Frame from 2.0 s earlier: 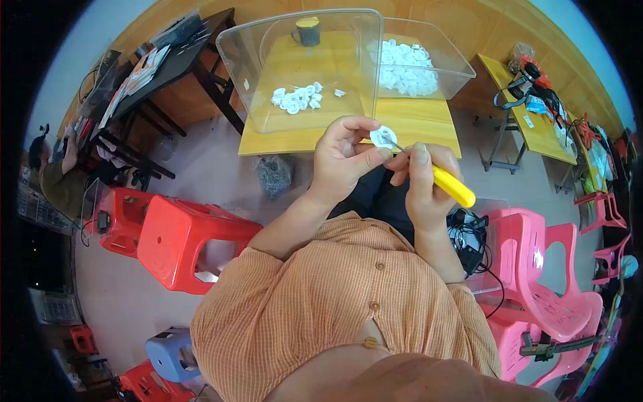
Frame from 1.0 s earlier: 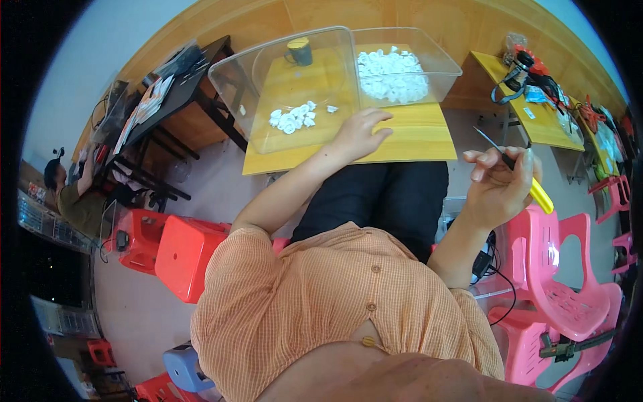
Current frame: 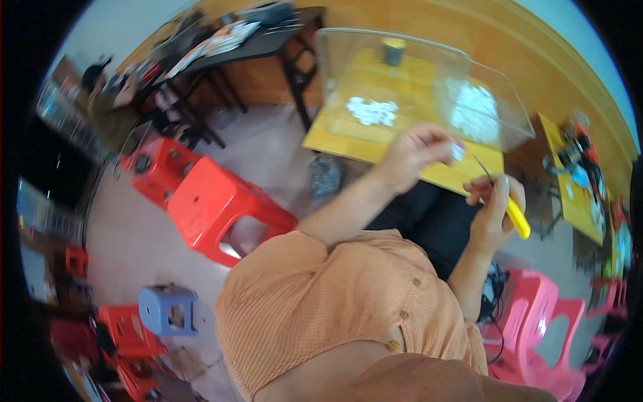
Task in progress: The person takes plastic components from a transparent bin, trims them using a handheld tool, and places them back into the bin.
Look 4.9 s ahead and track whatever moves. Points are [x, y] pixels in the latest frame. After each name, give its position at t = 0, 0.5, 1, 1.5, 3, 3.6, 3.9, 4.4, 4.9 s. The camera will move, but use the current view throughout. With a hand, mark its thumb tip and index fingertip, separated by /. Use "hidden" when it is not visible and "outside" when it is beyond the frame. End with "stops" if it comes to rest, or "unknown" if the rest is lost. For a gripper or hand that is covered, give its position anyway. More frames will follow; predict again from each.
yellow-handled trimming tool: [510, 207] [479, 204] [495, 203] [514, 208] [498, 207] [493, 204] [476, 194] [476, 193] [492, 194]
white round plastic component: [457, 152] [449, 163] [457, 183] [432, 146] [448, 162] [446, 160] [444, 164] [449, 170] [433, 144]
left hand: [446, 149]/[452, 143] [449, 169]/[448, 158] [454, 196]/[459, 176] [424, 145]/[440, 132] [441, 171]/[452, 144] [438, 171]/[444, 139] [443, 178]/[449, 148] [442, 183]/[456, 155] [429, 154]/[436, 126]
right hand: [502, 183]/[493, 180] [464, 177]/[467, 163] [481, 178]/[478, 170] [507, 186]/[507, 179] [488, 186]/[486, 180] [481, 183]/[480, 177] [455, 178]/[454, 173] [455, 179]/[450, 177] [479, 175]/[472, 173]

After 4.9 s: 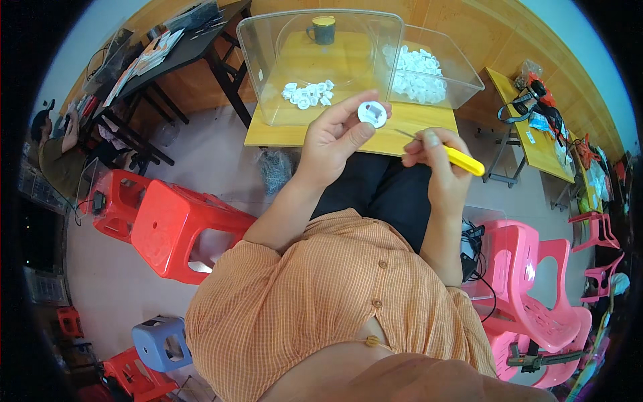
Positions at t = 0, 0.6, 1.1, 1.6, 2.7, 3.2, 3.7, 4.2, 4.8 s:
yellow-handled trimming tool: [449, 155] [444, 170] [444, 171] [437, 178] stops
white round plastic component: [372, 115] [381, 126] [383, 127] [384, 130] stops
left hand: [370, 126]/[372, 94] [364, 125]/[386, 104] [367, 126]/[391, 109] stops
right hand: [430, 137]/[422, 136] [422, 154]/[420, 146] [422, 155]/[416, 149] [415, 165]/[412, 155] [417, 169]/[414, 158] stops

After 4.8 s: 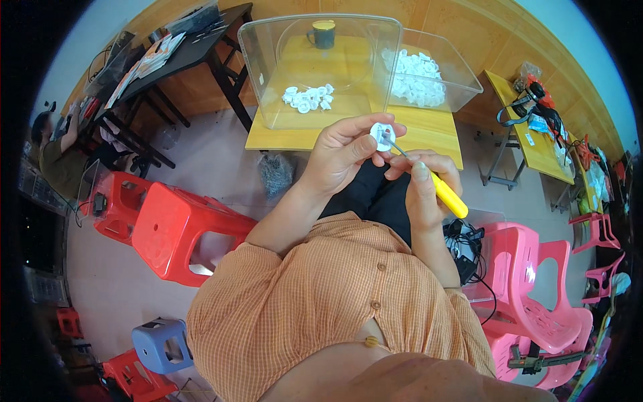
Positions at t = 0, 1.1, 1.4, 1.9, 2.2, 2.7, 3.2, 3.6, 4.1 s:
yellow-handled trimming tool: [436, 184] [435, 184] [437, 184] [440, 176] [440, 168] [441, 169] [439, 166] [445, 170] [448, 162]
left hand: [370, 137]/[389, 116] [361, 134]/[390, 117] [360, 134]/[392, 120] [365, 130]/[394, 118] [365, 125]/[394, 120] [373, 131]/[394, 119] [372, 134]/[393, 121] [373, 137]/[396, 123] [379, 142]/[399, 123]
right hand: [416, 169]/[414, 162] [418, 171]/[414, 163] [421, 173]/[416, 163] [425, 164]/[421, 153] [429, 151]/[420, 146] [424, 153]/[419, 152] [425, 154]/[417, 149] [438, 157]/[426, 153] [447, 150]/[432, 147]

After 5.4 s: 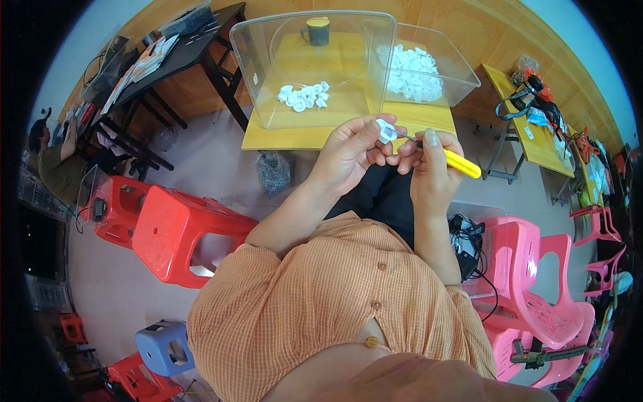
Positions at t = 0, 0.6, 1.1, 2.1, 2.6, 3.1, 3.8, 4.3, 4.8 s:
yellow-handled trimming tool: [446, 157] [447, 156] [447, 147] [450, 155] [451, 154] [440, 179] [447, 174] [444, 180] [431, 187]
left hand: [368, 121]/[391, 119] [367, 123]/[391, 122] [372, 126]/[392, 122] [372, 127]/[393, 123] [371, 128]/[394, 127] [365, 121]/[390, 122] [366, 133]/[391, 124] [369, 136]/[392, 125] [368, 126]/[390, 124]
right hand: [431, 138]/[421, 139] [436, 137]/[425, 138] [440, 129]/[424, 133] [445, 135]/[428, 137] [444, 136]/[428, 140] [425, 156]/[418, 159] [439, 157]/[424, 155] [433, 162]/[423, 162] [409, 164]/[413, 166]

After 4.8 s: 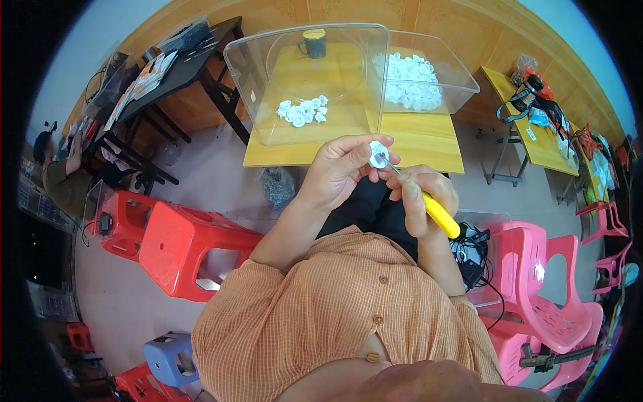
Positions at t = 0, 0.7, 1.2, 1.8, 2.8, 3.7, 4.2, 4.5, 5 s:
yellow-handled trimming tool: [428, 204] [442, 192] [436, 195] [441, 191] [441, 197] [442, 201] [439, 210] [440, 209] [436, 212]
white round plastic component: [378, 155] [382, 151] [378, 155] [381, 162] [380, 165] [383, 172] stops
left hand: [363, 145]/[387, 140] [370, 145]/[389, 137] [365, 152]/[385, 133] [369, 164]/[388, 142] [357, 164]/[387, 143] [361, 174]/[388, 146] stops
right hand: [405, 182]/[409, 184] [416, 177]/[416, 177] [414, 183]/[411, 178] [419, 182]/[410, 170] [427, 190]/[419, 182] [436, 195]/[419, 186] [431, 204]/[418, 193] [434, 204]/[420, 193] [427, 207]/[415, 196]

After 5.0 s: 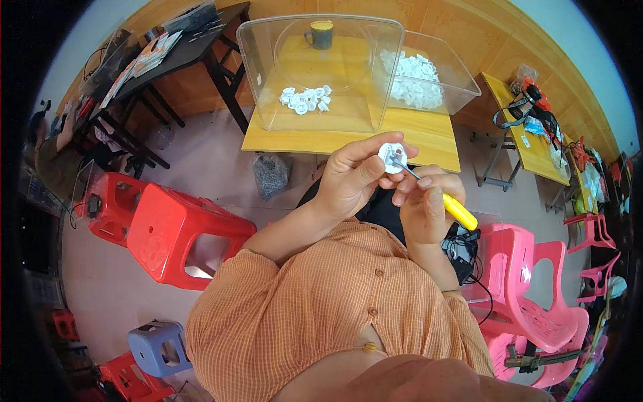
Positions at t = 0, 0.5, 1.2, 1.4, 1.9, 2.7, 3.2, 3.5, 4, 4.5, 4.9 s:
yellow-handled trimming tool: [444, 200] [442, 201] [442, 202] [441, 202] [443, 201] [437, 160] [410, 167] [411, 170] [476, 171] [446, 167] [446, 174]
white round plastic component: [393, 158] [393, 158] [392, 158] [392, 158] [393, 161] [378, 130] [382, 137] [383, 139] [382, 138] [386, 140] [386, 144]
left hand: [373, 160]/[396, 134] [375, 166]/[394, 133] [374, 170]/[391, 132] [373, 169]/[392, 132] [376, 171]/[395, 138] [355, 120]/[384, 126] [360, 124]/[386, 134] [363, 128]/[386, 132] [376, 150]/[381, 117] [385, 159]/[383, 118] [383, 164]/[383, 123]
right hand: [437, 194]/[425, 184] [435, 197]/[423, 183] [434, 198]/[424, 184] [434, 199]/[424, 185] [437, 197]/[425, 184] [414, 144]/[415, 134] [379, 153]/[393, 133] [381, 156]/[396, 134] [495, 172]/[463, 158] [423, 161]/[432, 148] [424, 166]/[431, 157]

